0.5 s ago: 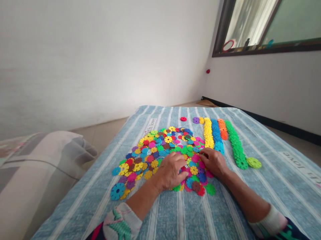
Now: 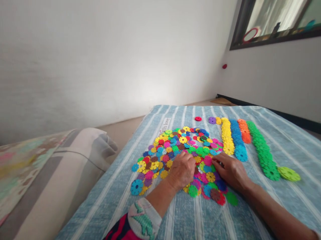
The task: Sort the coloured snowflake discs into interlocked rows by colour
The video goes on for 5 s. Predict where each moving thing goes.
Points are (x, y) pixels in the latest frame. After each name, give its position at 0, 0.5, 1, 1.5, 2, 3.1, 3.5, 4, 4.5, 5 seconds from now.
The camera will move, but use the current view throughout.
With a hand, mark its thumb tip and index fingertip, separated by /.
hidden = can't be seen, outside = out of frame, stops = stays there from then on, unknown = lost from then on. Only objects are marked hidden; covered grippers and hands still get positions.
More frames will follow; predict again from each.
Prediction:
left hand: (194, 164)/(193, 168) (190, 161)/(190, 167) (189, 154)/(191, 154) (193, 162)/(193, 155) (183, 153)/(184, 153) (181, 150)/(174, 144) (194, 161)/(189, 153) (195, 161)/(189, 152) (194, 164)/(195, 161) (190, 158)/(192, 161)
right hand: (212, 161)/(211, 164) (200, 175)/(195, 177) (197, 178)/(195, 183) (200, 166)/(195, 157) (197, 177)/(195, 181) (194, 189)/(198, 194) (194, 189)/(194, 194) (194, 188)/(193, 193) (194, 187)/(193, 193) (193, 182)/(196, 190)

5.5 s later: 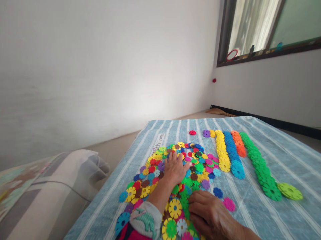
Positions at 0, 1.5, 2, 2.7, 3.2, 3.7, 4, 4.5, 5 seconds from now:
left hand: (189, 164)/(182, 156) (173, 160)/(175, 161) (173, 160)/(175, 160) (175, 160)/(176, 156) (177, 158)/(176, 156) (175, 151)/(175, 155) (184, 143)/(183, 147) (186, 145)/(185, 145) (182, 147)/(181, 147)
right hand: (190, 215)/(194, 224) (189, 213)/(193, 219) (188, 212)/(195, 218) (189, 210)/(193, 218) (187, 209)/(193, 217) (182, 207)/(191, 214) (178, 207)/(189, 211) (177, 204)/(188, 208) (177, 206)/(188, 209)

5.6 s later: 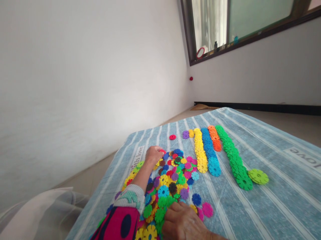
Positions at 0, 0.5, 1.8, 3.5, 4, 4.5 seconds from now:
small red snowflake disc: (162, 152) (174, 155) (172, 156) (171, 142) stops
left hand: (162, 155)/(163, 153) (172, 157)/(176, 156) (171, 159)/(172, 159) (170, 142)/(171, 139) (172, 141)/(172, 138) (163, 159)/(165, 159)

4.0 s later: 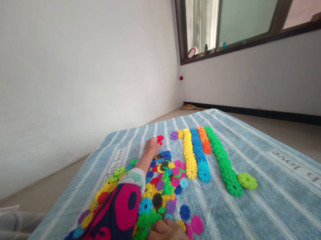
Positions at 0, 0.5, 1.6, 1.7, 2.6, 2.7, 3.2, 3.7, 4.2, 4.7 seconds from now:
left hand: (160, 143)/(159, 140) (147, 166)/(150, 165) (144, 231)/(149, 216) (144, 233)/(150, 217) (143, 234)/(148, 223) (141, 233)/(147, 224) (138, 222)/(144, 217) (145, 203)/(151, 202) (155, 201)/(160, 195) (152, 203)/(157, 198)

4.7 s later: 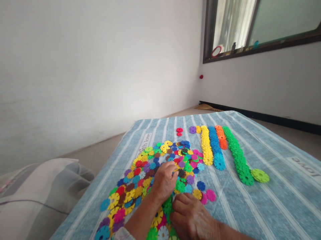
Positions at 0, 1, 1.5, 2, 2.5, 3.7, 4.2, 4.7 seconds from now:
small purple snowflake disc: (190, 180) (190, 180) (190, 180) (190, 179) (184, 175) (165, 160) (163, 161) (165, 159)
left hand: (175, 171)/(179, 169) (180, 163)/(183, 165) (189, 178)/(187, 181) (189, 183)/(190, 179) (186, 178)/(184, 179) (167, 162)/(165, 164) (165, 162)/(164, 164) (165, 161)/(167, 159)
right hand: (170, 220)/(177, 226) (168, 222)/(176, 226) (172, 224)/(174, 225) (172, 223)/(174, 225) (171, 222)/(175, 225) (165, 219)/(175, 220) (170, 215)/(178, 218) (195, 218)/(193, 196)

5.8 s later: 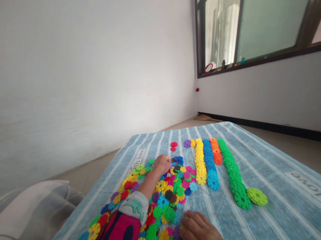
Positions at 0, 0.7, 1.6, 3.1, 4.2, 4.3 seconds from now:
small purple snowflake disc: (169, 161) (154, 179) (153, 180) (155, 182) (155, 178) (155, 179)
left hand: (168, 165)/(171, 165) (153, 181)/(155, 179) (152, 179)/(154, 177) (154, 181)/(156, 180) (153, 179)/(155, 177) (153, 179)/(155, 177)
right hand: (180, 237)/(180, 232) (168, 179)/(169, 175) (164, 189)/(166, 190) (174, 165)/(177, 168) (157, 173)/(162, 185) (159, 174)/(162, 186)

